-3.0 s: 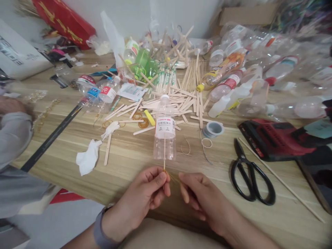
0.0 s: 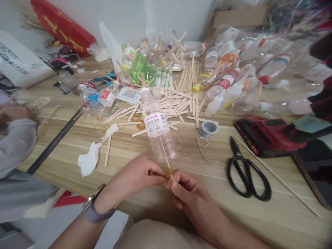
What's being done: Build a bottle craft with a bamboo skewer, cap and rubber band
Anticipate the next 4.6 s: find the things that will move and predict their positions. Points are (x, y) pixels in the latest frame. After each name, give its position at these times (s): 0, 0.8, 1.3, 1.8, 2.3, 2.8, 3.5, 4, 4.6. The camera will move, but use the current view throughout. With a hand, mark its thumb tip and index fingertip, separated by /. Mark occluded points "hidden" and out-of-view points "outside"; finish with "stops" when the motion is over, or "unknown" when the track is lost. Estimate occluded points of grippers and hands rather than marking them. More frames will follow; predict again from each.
clear plastic bottle with red-white label and bamboo skewer: (157, 127) (160, 130) (157, 127) (171, 126) (169, 127) (163, 132) (162, 131) stops
left hand: (167, 181)/(165, 188) (177, 170)/(172, 177) (174, 165)/(170, 172) (173, 169)/(168, 178) (175, 173)/(170, 180) (172, 172)/(177, 179) (167, 172)/(167, 181) (170, 171)/(166, 182) (166, 173)/(170, 182)
right hand: (170, 180)/(175, 194) (174, 176)/(174, 182) (175, 178)/(178, 186) (183, 172)/(186, 183) (171, 188)/(180, 204) (167, 178)/(172, 194) (172, 175)/(172, 185) (173, 180)/(170, 186) (174, 179)/(171, 186)

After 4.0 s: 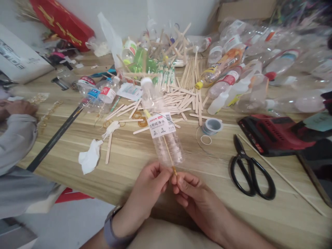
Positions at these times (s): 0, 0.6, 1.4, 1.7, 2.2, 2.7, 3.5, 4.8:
left hand: (172, 169)/(169, 180) (168, 171)/(173, 180) (179, 178)/(177, 180) (180, 175)/(174, 178) (182, 171)/(176, 179) (177, 171)/(171, 181) (176, 176)/(174, 191) (173, 174)/(171, 187)
right hand: (177, 179)/(174, 184) (178, 178)/(174, 185) (172, 182)/(170, 189) (175, 179)/(172, 181) (172, 180)/(180, 190) (175, 165)/(182, 176) (164, 163)/(163, 177) (164, 160)/(164, 169)

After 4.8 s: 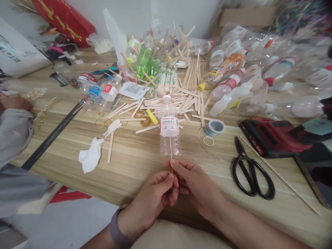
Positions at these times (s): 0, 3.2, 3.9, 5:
clear plastic bottle with red-white label and bamboo skewer: (170, 129) (173, 134) (145, 125) (129, 130)
yellow rubber band: hidden hidden (118, 179) (117, 166)
left hand: (179, 174)/(176, 187) (173, 121)/(169, 109) (143, 100)/(162, 109) (139, 120)/(132, 107)

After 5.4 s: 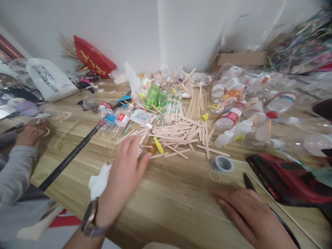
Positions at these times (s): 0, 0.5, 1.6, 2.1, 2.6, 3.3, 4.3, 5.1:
black scissors: (254, 194) (254, 194) (280, 236) (253, 225) (224, 212) (240, 230) outside outside
white plastic cap ring: (215, 176) (215, 176) (215, 176) (215, 176) (215, 176) (215, 176) (206, 190) (209, 196)
thin piece of string: hidden (222, 186) (214, 194) (204, 183) (203, 183) (199, 185) (203, 194) (209, 200)
left hand: (151, 155)/(147, 140) (210, 201)/(214, 202) (206, 198)/(206, 206) (197, 181)/(196, 187) (200, 186)/(199, 194) (196, 181)/(194, 191) (207, 189)/(203, 198) (213, 196)/(207, 205)
right hand: (223, 203)/(214, 195) (221, 205)/(212, 207) (274, 245)/(263, 208) unknown

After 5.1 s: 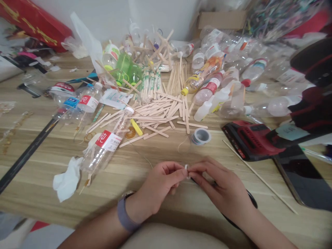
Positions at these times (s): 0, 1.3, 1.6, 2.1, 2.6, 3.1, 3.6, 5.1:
white plastic cap ring: (187, 169) (193, 183) (197, 187) (200, 190) (202, 191) (200, 194) (200, 194) hidden
left hand: (191, 169)/(185, 177) (191, 183)/(193, 182) (192, 185)/(193, 185) (197, 188)/(192, 188) (199, 190)/(194, 189) (198, 190)/(194, 191) (199, 191)/(196, 191) (188, 182)/(185, 186)
right hand: (193, 171)/(188, 174) (197, 172)/(195, 175) (196, 168)/(196, 172) (193, 166)/(194, 171) (197, 165)/(196, 170) (195, 165)/(194, 171) (194, 167)/(195, 172) (204, 181)/(202, 187)

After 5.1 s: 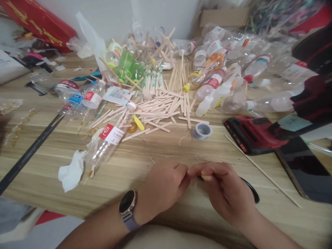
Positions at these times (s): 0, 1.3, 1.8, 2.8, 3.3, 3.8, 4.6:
white plastic cap ring: hidden (185, 163) (190, 161) (192, 162) (190, 163) (195, 168) (193, 164)
thin piece of string: hidden (187, 171) hidden hidden (194, 170) hidden hidden
left hand: (189, 174)/(187, 178) (180, 161)/(177, 172) (191, 167)/(187, 175) (193, 166)/(189, 173) (193, 170)/(188, 173) (191, 167)/(186, 173) (191, 162)/(186, 172)
right hand: (205, 171)/(202, 176) (196, 173)/(190, 166) (192, 164)/(186, 170) (200, 169)/(196, 177) (201, 173)/(198, 180) (202, 167)/(203, 177) (194, 169)/(193, 175)

